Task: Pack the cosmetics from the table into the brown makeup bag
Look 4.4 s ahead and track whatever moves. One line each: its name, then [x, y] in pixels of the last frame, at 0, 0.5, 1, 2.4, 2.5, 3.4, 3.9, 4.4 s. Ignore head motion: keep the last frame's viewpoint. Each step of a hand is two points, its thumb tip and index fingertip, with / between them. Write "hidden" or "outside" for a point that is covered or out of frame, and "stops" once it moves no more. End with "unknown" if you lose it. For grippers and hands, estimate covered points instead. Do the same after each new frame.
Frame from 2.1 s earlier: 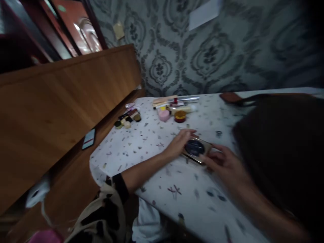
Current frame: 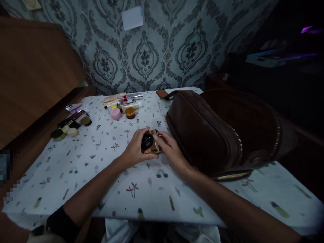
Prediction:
gold compact with black round center: [150, 142] [143, 141] [142, 146] [139, 143] [140, 144] [149, 140] [143, 140] [240, 104]
left hand: [159, 157]/[151, 128] [133, 128]/[139, 125] [132, 125]/[136, 127] [125, 122]/[139, 126] [127, 123]/[140, 127] [138, 129]/[150, 132] [132, 121]/[143, 128] unknown
right hand: [153, 135]/[152, 135] [148, 141]/[147, 137] [147, 142]/[147, 144] [143, 151]/[139, 140] [146, 150]/[140, 141] [153, 141]/[153, 129] [155, 144]/[154, 137] [252, 114]/[255, 57]

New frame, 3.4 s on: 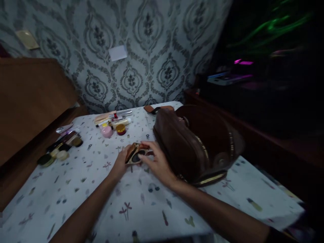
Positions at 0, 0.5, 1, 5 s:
gold compact with black round center: [137, 155] [131, 155] [183, 125] hidden
left hand: [126, 146]/[138, 147] [121, 138]/[131, 144] unknown
right hand: [140, 155]/[140, 143] [140, 158]/[139, 152] [193, 130]/[184, 98] [253, 184]/[211, 166]

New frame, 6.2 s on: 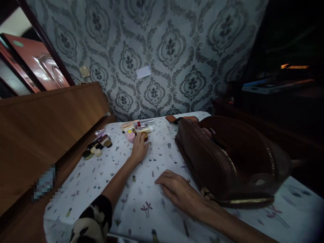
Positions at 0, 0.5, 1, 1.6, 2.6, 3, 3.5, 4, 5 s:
round pink jar: [131, 137] [132, 136] [135, 141] [141, 142] [142, 147] [147, 152] [156, 164] [155, 170] [162, 176]
left hand: [148, 143]/[147, 135] [135, 136]/[131, 132] [129, 135]/[128, 135] [145, 144]/[141, 137] [138, 137]/[143, 140] [141, 134]/[150, 143] [150, 139]/[161, 147] [155, 141]/[164, 149] [161, 145]/[169, 152]
right hand: [164, 185]/[156, 187] [159, 179]/[153, 181] [160, 176]/[156, 178] [163, 173]/[159, 174] [161, 172]/[159, 173] [162, 170]/[160, 168] [161, 173]/[159, 157] [159, 175]/[160, 160] [160, 185]/[158, 162]

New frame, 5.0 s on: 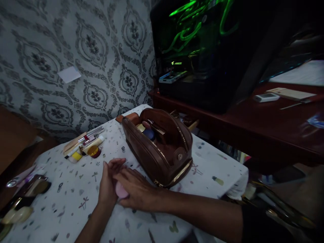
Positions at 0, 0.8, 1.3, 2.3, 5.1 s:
round pink jar: [122, 190] [120, 189] [121, 190] [148, 158] hidden
left hand: [105, 160]/[119, 161] [106, 163]/[121, 163] [111, 162]/[124, 161] [142, 153]/[142, 139] [136, 152]/[143, 144]
right hand: [118, 206]/[111, 179] [121, 200]/[114, 182] [122, 201]/[116, 183] [141, 173]/[134, 141] unknown

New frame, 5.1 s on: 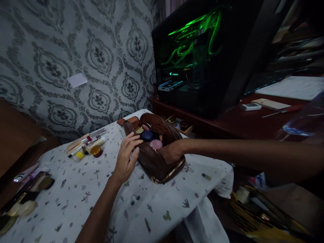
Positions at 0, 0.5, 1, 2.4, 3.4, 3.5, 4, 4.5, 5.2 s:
red jar with gold lid: [96, 151] [96, 151] [96, 151] [96, 151] [95, 161] [95, 162] [98, 168] [104, 180] [110, 187]
left hand: [137, 148]/[143, 142] [137, 148]/[143, 141] [137, 148]/[143, 141] [85, 152]/[86, 150] unknown

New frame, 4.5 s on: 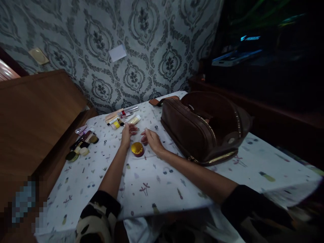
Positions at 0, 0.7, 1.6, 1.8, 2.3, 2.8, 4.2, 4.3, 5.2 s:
red jar with gold lid: [137, 149] [145, 156] [151, 161] [157, 165] [169, 169] [172, 169] hidden hidden [250, 144]
left hand: [125, 120]/[134, 125] [130, 132]/[140, 136] [139, 135]/[149, 141] [146, 137]/[154, 143] [175, 164]/[171, 156] [178, 166]/[179, 156] [212, 156]/[236, 151] [210, 154]/[233, 151] [216, 162]/[232, 156]
right hand: [144, 127]/[140, 135] [154, 136]/[150, 142] [150, 172]/[146, 161] [155, 175]/[148, 157] [205, 171]/[191, 157] [235, 159]/[222, 151] [168, 181]/[158, 169] [186, 204]/[170, 186] [249, 153]/[250, 125]

